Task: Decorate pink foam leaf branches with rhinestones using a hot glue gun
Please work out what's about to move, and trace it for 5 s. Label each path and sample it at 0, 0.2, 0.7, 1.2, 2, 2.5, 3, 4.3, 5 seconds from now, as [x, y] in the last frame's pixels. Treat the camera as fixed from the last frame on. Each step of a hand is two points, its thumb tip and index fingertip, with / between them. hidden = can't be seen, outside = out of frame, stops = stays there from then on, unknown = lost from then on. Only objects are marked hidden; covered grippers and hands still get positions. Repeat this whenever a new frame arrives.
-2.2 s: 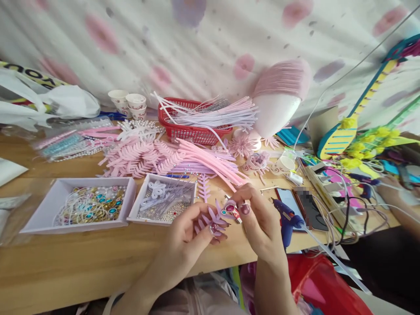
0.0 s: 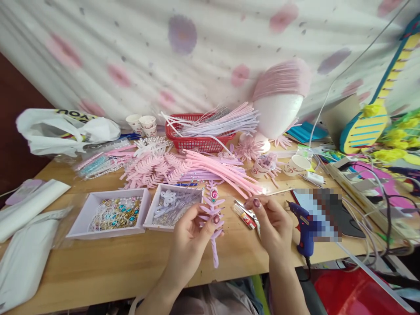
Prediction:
lilac foam leaf branch with rhinestones: [213, 220] [219, 224] [224, 225] [227, 217] [222, 229] [222, 230] [222, 243] [233, 210] [226, 240]
left hand: [220, 214]/[218, 216] [226, 217]/[224, 218] [230, 223]/[235, 228] [218, 223]/[233, 215] [225, 222]/[229, 228] [231, 226]/[228, 232] [236, 226]/[224, 237] [195, 212]/[199, 229] [213, 222]/[211, 199]
right hand: [255, 201]/[250, 211] [272, 196]/[268, 223] [244, 214]/[244, 213] [238, 213]/[237, 212] [242, 213]/[236, 211] [240, 204]/[238, 207] [234, 211]/[236, 208] [235, 222]/[231, 232] [236, 253]/[234, 261]

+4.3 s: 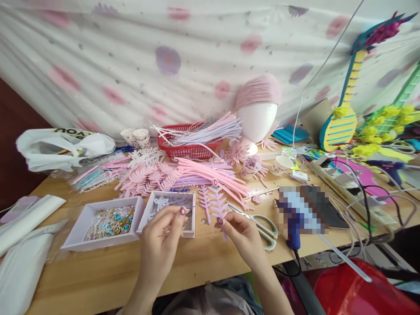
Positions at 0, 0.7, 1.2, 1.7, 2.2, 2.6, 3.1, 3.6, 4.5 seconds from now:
lilac foam leaf branch with rhinestones: [219, 208] [211, 234] [206, 238] [206, 226] [202, 219] [201, 223] [220, 212] [229, 202] [227, 204]
left hand: [183, 212]/[187, 227] [197, 218]/[196, 198] [184, 228]/[191, 227] [180, 219]/[188, 220] [180, 207]/[188, 197] [190, 198]/[188, 184] [170, 180]/[158, 192] [141, 172]/[136, 206] [211, 195]/[218, 179]
right hand: [220, 219]/[219, 230] [221, 247]/[219, 254] [232, 241]/[228, 249] [230, 225]/[225, 231] [225, 223]/[221, 229] [214, 240]/[216, 247] [224, 228]/[225, 238] [233, 217]/[233, 228] [240, 219]/[238, 224]

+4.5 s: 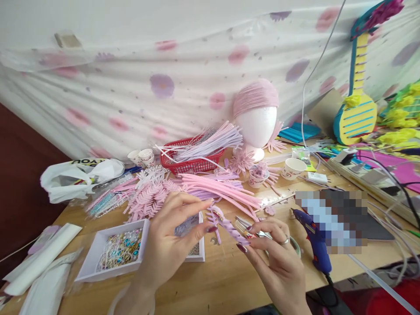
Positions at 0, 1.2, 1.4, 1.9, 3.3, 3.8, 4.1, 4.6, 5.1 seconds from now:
lilac foam leaf branch with rhinestones: [229, 227] [225, 234] [226, 235] [225, 235] [221, 232] [217, 222] [223, 241] stops
plain lilac foam leaf branch: [215, 227] [215, 227] [215, 227] [215, 227] [215, 227] [215, 227] [208, 221] [218, 221] [209, 245]
left hand: [208, 221]/[213, 204] [200, 221]/[212, 215] [199, 221]/[213, 213] [192, 213]/[191, 203] [80, 258]/[93, 295] [122, 257]/[113, 273] [113, 257]/[127, 279] [207, 242]/[205, 221] [214, 257]/[225, 253]
right hand: [248, 241]/[246, 248] [252, 242]/[248, 250] [253, 244]/[249, 252] [241, 250]/[240, 257] [228, 235]/[232, 239] [221, 232]/[221, 233] [219, 232]/[218, 239] [229, 242]/[229, 248] [305, 269]/[326, 302]

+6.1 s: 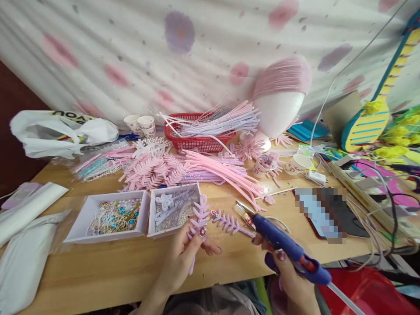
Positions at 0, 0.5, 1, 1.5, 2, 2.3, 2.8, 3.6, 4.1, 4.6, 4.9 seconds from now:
plain lilac foam leaf branch: [199, 224] [196, 227] [198, 229] [206, 237] [215, 252] [210, 252] [210, 261] [213, 250] [212, 250] [218, 240] [219, 244]
blue hot glue gun: [283, 248] [246, 245] [313, 222] [307, 223] stops
left hand: [205, 227]/[210, 221] [198, 233]/[205, 230] [199, 235]/[208, 237] [211, 237]/[217, 242] [226, 257]/[230, 264] [223, 233]/[221, 245] [229, 238]/[224, 251] [228, 233]/[219, 246] [226, 232]/[218, 241] [229, 237]/[223, 241] [230, 236]/[223, 238]
right hand: [273, 246]/[263, 251] [232, 250]/[234, 252] [297, 211]/[292, 225] [300, 260]/[319, 278] [231, 228]/[228, 234] [225, 228]/[223, 234] [231, 235]/[225, 236] [229, 227]/[228, 232] [231, 228]/[230, 233] [229, 224]/[229, 229] [287, 233]/[289, 244]

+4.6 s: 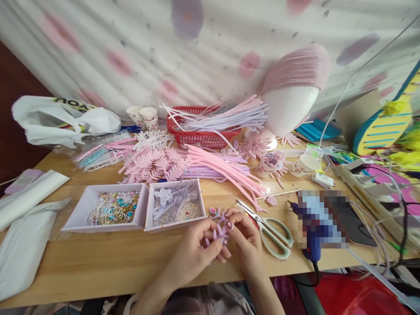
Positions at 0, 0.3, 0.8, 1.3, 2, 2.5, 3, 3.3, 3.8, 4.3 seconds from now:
plain lilac foam leaf branch: [215, 239] [216, 243] [207, 235] [196, 224] stops
blue hot glue gun: [312, 229] [312, 229] [314, 223] [277, 253] [240, 248] [240, 244] [240, 245] [242, 246] [246, 247] [244, 250]
left hand: [228, 236]/[221, 240] [228, 235]/[221, 236] [218, 226]/[211, 231] [207, 221]/[196, 230] [200, 225]/[196, 231] stops
right hand: [228, 223]/[228, 228] [288, 236]/[290, 248] [299, 216]/[304, 226] [257, 251]/[250, 243] [227, 252]/[234, 250] [229, 248]/[236, 251] [232, 254]/[233, 248] [233, 250]/[236, 250] [234, 249]/[239, 254] [232, 254]/[236, 251]

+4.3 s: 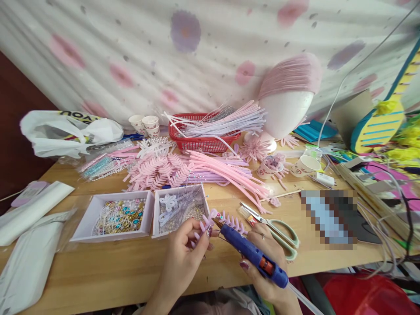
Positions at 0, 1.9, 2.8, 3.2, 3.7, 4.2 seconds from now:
plain lilac foam leaf branch: [203, 228] [153, 257] [121, 266] [123, 267] [122, 267] [148, 257]
blue hot glue gun: [253, 254] hidden hidden hidden hidden [311, 227]
left hand: [210, 232]/[206, 238] [157, 251]/[167, 255] [122, 259]/[136, 259] [127, 256]/[133, 264] [131, 255]/[133, 264] [156, 248]/[159, 252]

